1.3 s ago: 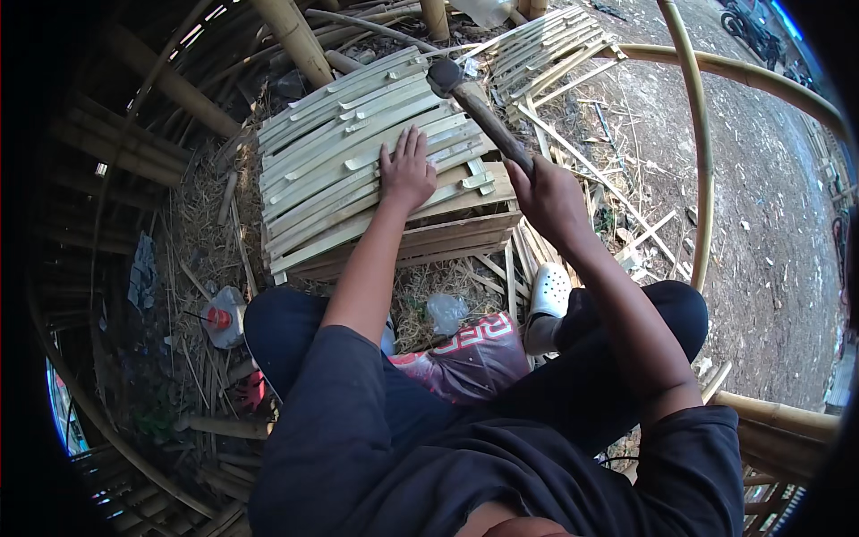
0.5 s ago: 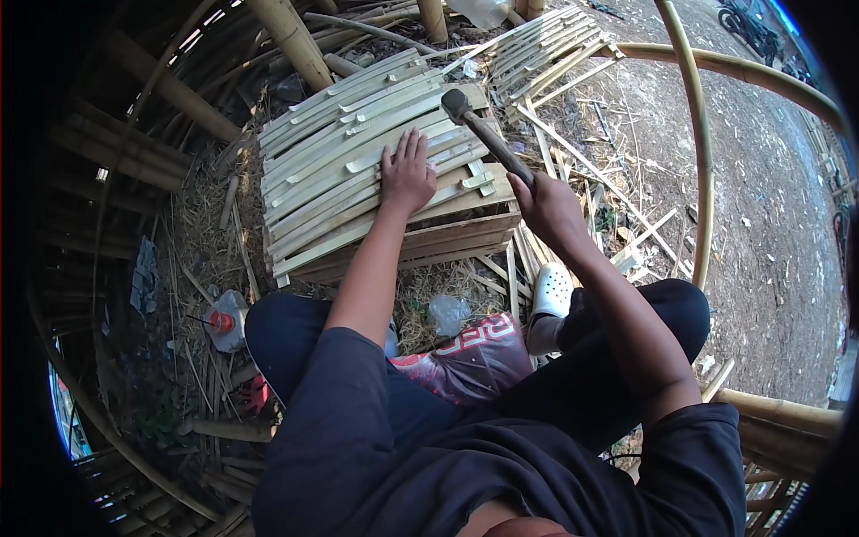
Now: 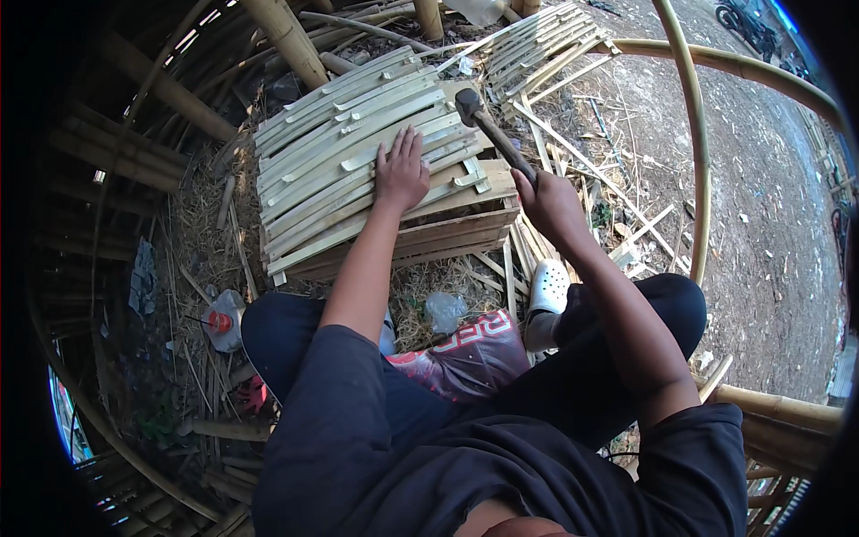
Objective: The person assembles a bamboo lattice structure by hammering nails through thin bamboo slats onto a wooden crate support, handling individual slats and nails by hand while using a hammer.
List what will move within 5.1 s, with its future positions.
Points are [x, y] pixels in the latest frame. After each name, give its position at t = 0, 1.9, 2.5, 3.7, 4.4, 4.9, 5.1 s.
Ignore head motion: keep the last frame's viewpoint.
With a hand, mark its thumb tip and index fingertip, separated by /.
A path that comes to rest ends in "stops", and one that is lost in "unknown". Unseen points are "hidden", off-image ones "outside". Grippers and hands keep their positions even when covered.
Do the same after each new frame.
hammer with wooden handle: [498, 138] [502, 139] [488, 147] [516, 146] [494, 162] [493, 94] [494, 138]
right hand: [515, 175]/[537, 194] [515, 170]/[535, 195] [505, 184]/[528, 200] [527, 175]/[546, 203] [509, 191]/[532, 206] [503, 139]/[525, 159] [505, 167]/[524, 190]

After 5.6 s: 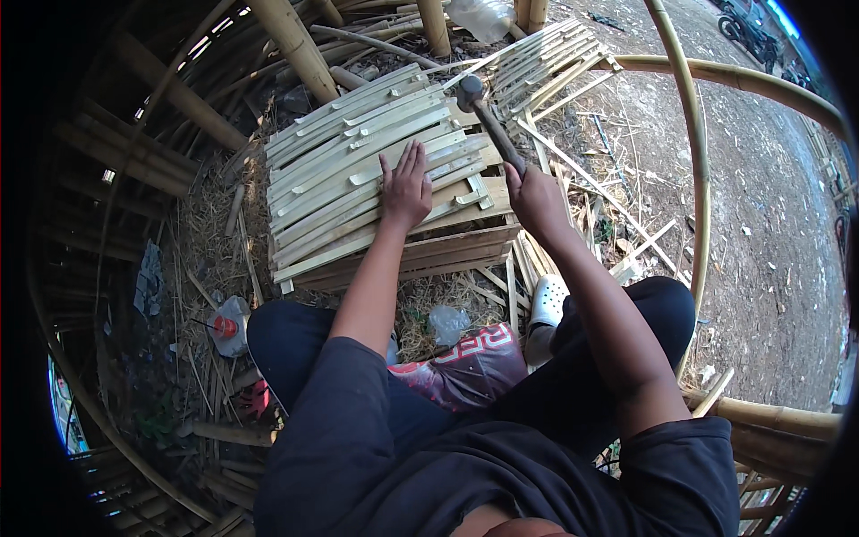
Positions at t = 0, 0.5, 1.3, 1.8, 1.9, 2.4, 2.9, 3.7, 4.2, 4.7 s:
hammer with wooden handle: [495, 132] [509, 121] [477, 156] [479, 103] [468, 119] [502, 130] [525, 155] [510, 148] stops
left hand: [427, 179]/[421, 146] [426, 177]/[420, 147] [419, 173]/[414, 144] [419, 182]/[425, 158] [417, 182]/[424, 160] [408, 211]/[416, 191] [308, 249]/[286, 229] [284, 242]/[285, 251] [288, 242]/[284, 249] [281, 239]/[277, 247]
right hand: [506, 167]/[524, 187] [517, 161]/[533, 184] [490, 180]/[507, 202] [490, 139]/[506, 159] [480, 153]/[496, 172] [503, 162]/[510, 174] [511, 179]/[518, 192] [495, 169]/[497, 184] stops

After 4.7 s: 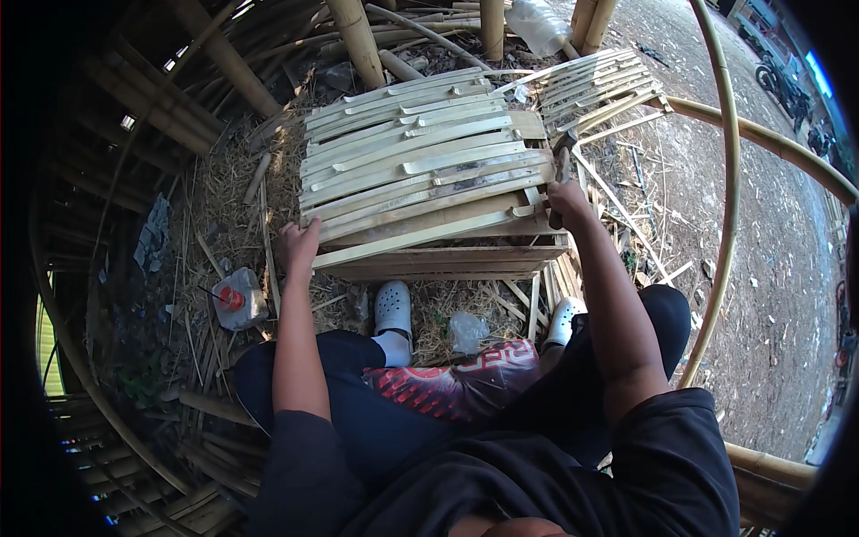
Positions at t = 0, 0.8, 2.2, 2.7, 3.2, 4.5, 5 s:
hammer with wooden handle: [562, 170] [580, 171] [460, 244] stops
left hand: [314, 218]/[306, 225] [276, 163]/[295, 157] [295, 186]/[314, 178] [290, 197]/[306, 188] [290, 196]/[306, 192] [296, 219]/[311, 210] [292, 214]/[309, 203]
right hand: [549, 187]/[546, 200] [569, 183]/[577, 205] [481, 258]/[486, 251] [544, 170]/[556, 199] [532, 167]/[559, 186] [556, 151]/[559, 172] [558, 163]/[557, 170]

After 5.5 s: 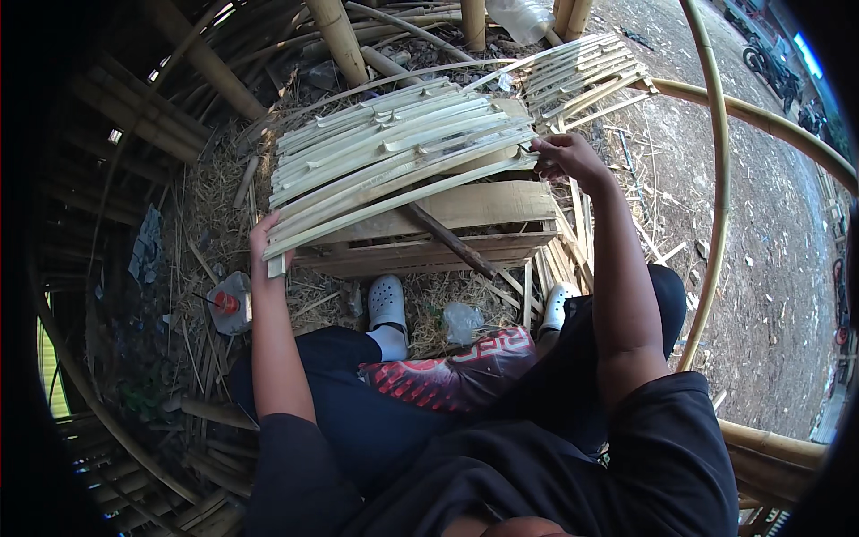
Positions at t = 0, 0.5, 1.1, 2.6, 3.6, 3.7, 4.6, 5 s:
hammer with wooden handle: [442, 234] [442, 234] [442, 234] [442, 234] [460, 238] [456, 234] [457, 247] [488, 289]
bamboo slat lattice panel: [392, 156] [389, 156] [377, 152] [432, 153] stops
left hand: [273, 210]/[287, 202] [270, 211]/[283, 198] [262, 212]/[272, 195] [301, 193]/[321, 192] [467, 220]/[473, 222] [455, 217]/[458, 217] [492, 265]/[483, 272] [518, 314]/[504, 320]
right hand: [531, 141]/[532, 153] [533, 140]/[531, 151] [521, 144]/[517, 155] [580, 177]/[577, 192] [576, 174]/[576, 189] [575, 172]/[572, 184] [572, 176]/[571, 188] [567, 185]/[567, 199]

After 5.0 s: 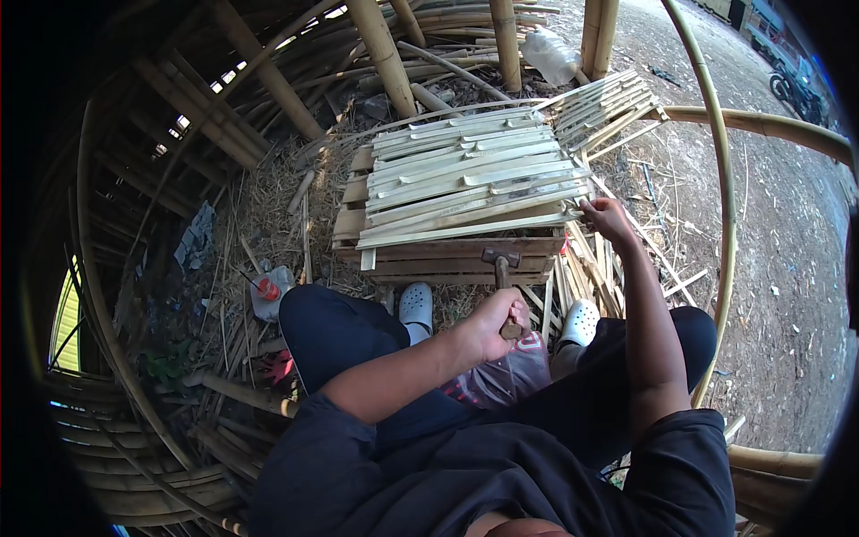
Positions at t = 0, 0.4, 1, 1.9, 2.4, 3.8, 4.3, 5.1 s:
hammer with wooden handle: [503, 282] [517, 309] [507, 315] [546, 183] [670, 166] [589, 215] [588, 222] [571, 231]
left hand: [525, 298]/[512, 302] [532, 323]/[519, 323] [521, 323]/[510, 324] [536, 267]/[525, 246] [406, 178]/[412, 181] [374, 233]/[373, 247] [363, 222]/[362, 237] [362, 220]/[360, 233]
right hand: [580, 202]/[581, 215] [575, 220]/[580, 226] [572, 225]/[577, 226] [543, 198]/[522, 206] [690, 153]/[676, 152] [569, 211]/[584, 235] [566, 217]/[576, 239] [551, 224]/[563, 246]

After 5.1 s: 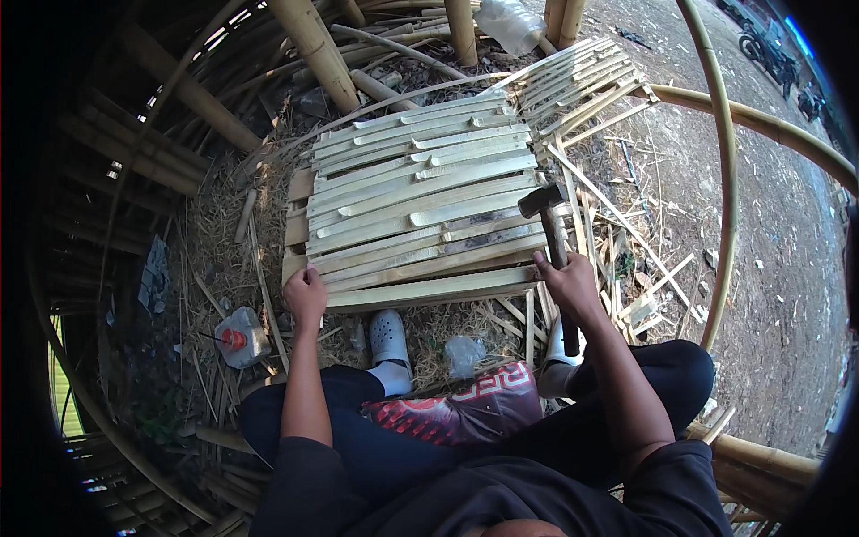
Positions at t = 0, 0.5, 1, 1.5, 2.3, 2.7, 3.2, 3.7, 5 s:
hammer with wooden handle: [557, 252] [555, 256] [563, 231] [543, 207] [523, 186] [532, 183] [541, 182] [631, 210] [596, 256]
bamboo slat lattice panel: [419, 200] [427, 202] [430, 196] [406, 183] [384, 187] [386, 188] [389, 188] [392, 199] [403, 182]
left hand: [310, 264]/[312, 277] [314, 263]/[314, 274] [313, 258]/[314, 268] [299, 258]/[302, 268] [302, 268]/[306, 278] [306, 267]/[308, 277] [300, 272]/[295, 274] [471, 230]/[472, 207] [471, 242]/[497, 225]
right hand: [536, 256]/[551, 278] [534, 262]/[550, 274] [539, 235]/[555, 257] [519, 209]/[540, 232] [499, 188]/[524, 213] [510, 179]/[527, 200] [518, 170]/[530, 188] [600, 199]/[620, 240] [572, 247]/[583, 283]

